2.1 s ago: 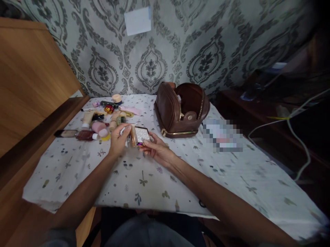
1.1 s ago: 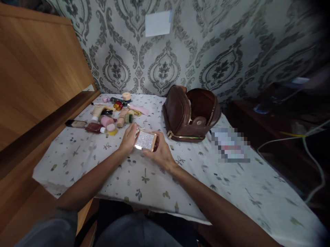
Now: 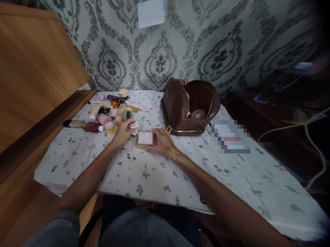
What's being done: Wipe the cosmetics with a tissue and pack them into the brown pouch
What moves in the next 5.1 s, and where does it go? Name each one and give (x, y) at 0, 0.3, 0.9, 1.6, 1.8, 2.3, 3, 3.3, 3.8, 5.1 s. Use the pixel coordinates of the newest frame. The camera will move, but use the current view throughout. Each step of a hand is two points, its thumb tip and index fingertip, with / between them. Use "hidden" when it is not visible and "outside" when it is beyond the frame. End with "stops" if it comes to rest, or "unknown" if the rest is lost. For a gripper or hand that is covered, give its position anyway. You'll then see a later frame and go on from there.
gold compact with glittery lid: (145, 139) (145, 139) (145, 138) (145, 139) (144, 139) (145, 140) (152, 138) (145, 138) stops
crumpled white tissue: (134, 127) (137, 130) (134, 145) (139, 129) (144, 128) (150, 129) (152, 148) (140, 145) (139, 132) (146, 145)
left hand: (137, 128)/(136, 125) (138, 130)/(141, 129) (134, 145)/(140, 144) (137, 130)/(141, 130) (141, 129)/(146, 130) (148, 129)/(154, 131) (152, 145)/(154, 151) (138, 145)/(145, 147) (139, 133)/(142, 132) (143, 143)/(150, 144)

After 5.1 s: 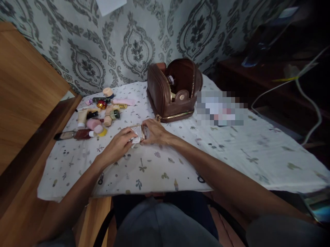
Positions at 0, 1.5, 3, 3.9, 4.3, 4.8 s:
gold compact with glittery lid: (137, 132) (132, 131) (131, 140) (134, 140) (133, 138) (138, 141)
crumpled white tissue: (136, 140) (120, 134) (123, 140) (132, 138) (133, 145) (140, 133)
left hand: (133, 139)/(140, 139) (124, 132)/(120, 132) (124, 138)/(127, 137) (130, 137)/(134, 136) (129, 144)/(136, 143) (140, 132)/(142, 134)
right hand: (141, 143)/(141, 127) (140, 138)/(132, 119) (135, 150)/(132, 125) (136, 151)/(132, 122) (136, 152)/(132, 122) (136, 151)/(135, 114)

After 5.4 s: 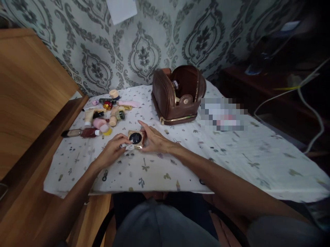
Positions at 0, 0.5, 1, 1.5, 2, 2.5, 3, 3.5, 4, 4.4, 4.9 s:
gold compact with glittery lid: (136, 139) (137, 135) (176, 73) (184, 71) hidden hidden hidden hidden hidden hidden hidden
crumpled white tissue: (129, 147) (125, 139) stops
left hand: (127, 147)/(132, 145) (126, 139)/(126, 140) (126, 138)/(126, 136) (126, 139)/(127, 137) stops
right hand: (140, 151)/(137, 120) (142, 146)/(136, 128) (177, 55)/(184, 67) (182, 56)/(191, 58) (169, 83)/(170, 77) (174, 85)/(175, 80) (174, 89)/(174, 84) (180, 91)/(177, 85) (185, 88)/(179, 88) (185, 90)/(178, 86) (183, 86)/(178, 85)

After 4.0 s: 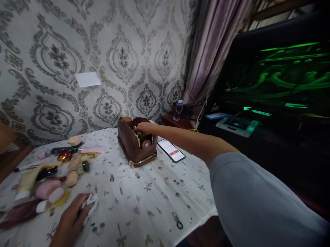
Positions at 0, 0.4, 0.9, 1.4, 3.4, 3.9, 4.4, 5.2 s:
crumpled white tissue: (91, 204) (90, 205) (89, 204) (90, 203) hidden hidden (85, 192) (70, 189)
foundation bottle with black cap: outside outside outside outside outside outside (87, 205) (92, 205)
right hand: (143, 133)/(139, 132) (143, 134)/(138, 131) (142, 133)/(138, 132) (152, 161)/(146, 151) outside (15, 203)/(17, 185) (95, 199)/(96, 194) (96, 202)/(97, 197)

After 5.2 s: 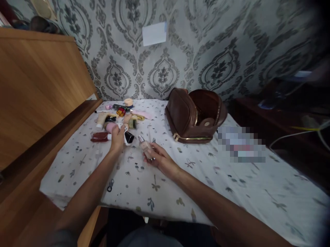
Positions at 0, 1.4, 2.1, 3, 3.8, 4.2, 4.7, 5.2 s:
crumpled white tissue: (125, 134) (136, 135) (132, 136) (142, 141) (135, 140) (141, 143) (142, 143) (143, 146)
foundation bottle with black cap: (146, 148) (148, 145) (150, 144) (154, 148) (153, 145) (156, 148) (156, 149) (159, 141)
left hand: (125, 123)/(125, 128) (137, 128)/(139, 132) (133, 127)/(138, 129) (149, 140)/(148, 134) (142, 133)/(144, 138) (148, 137)/(150, 135) (142, 132)/(149, 134) (146, 136)/(146, 131)
right hand: (146, 149)/(145, 148) (146, 151)/(149, 153) (151, 145)/(148, 149) (152, 143)/(149, 148) (148, 149)/(148, 149) (152, 143)/(150, 146) (152, 144)/(147, 149) (159, 138)/(153, 141)

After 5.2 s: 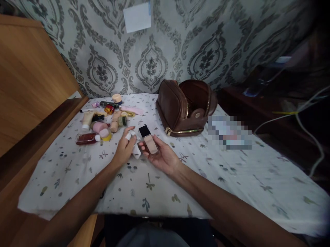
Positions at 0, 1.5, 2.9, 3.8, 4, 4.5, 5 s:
crumpled white tissue: (134, 145) (146, 147) (145, 148) (137, 140) (154, 159) (130, 136) (149, 152)
foundation bottle with black cap: (148, 140) (149, 136) (153, 137) (148, 145) (148, 145) (148, 145) (155, 138)
left hand: (137, 134)/(136, 128) (140, 152)/(151, 145) (142, 150)/(150, 143) (139, 141)/(139, 133) (148, 156)/(160, 151) (134, 136)/(132, 129) (147, 153)/(155, 146)
right hand: (151, 135)/(145, 139) (149, 135)/(150, 136) (152, 134)/(153, 135) (147, 137)/(146, 141) unknown

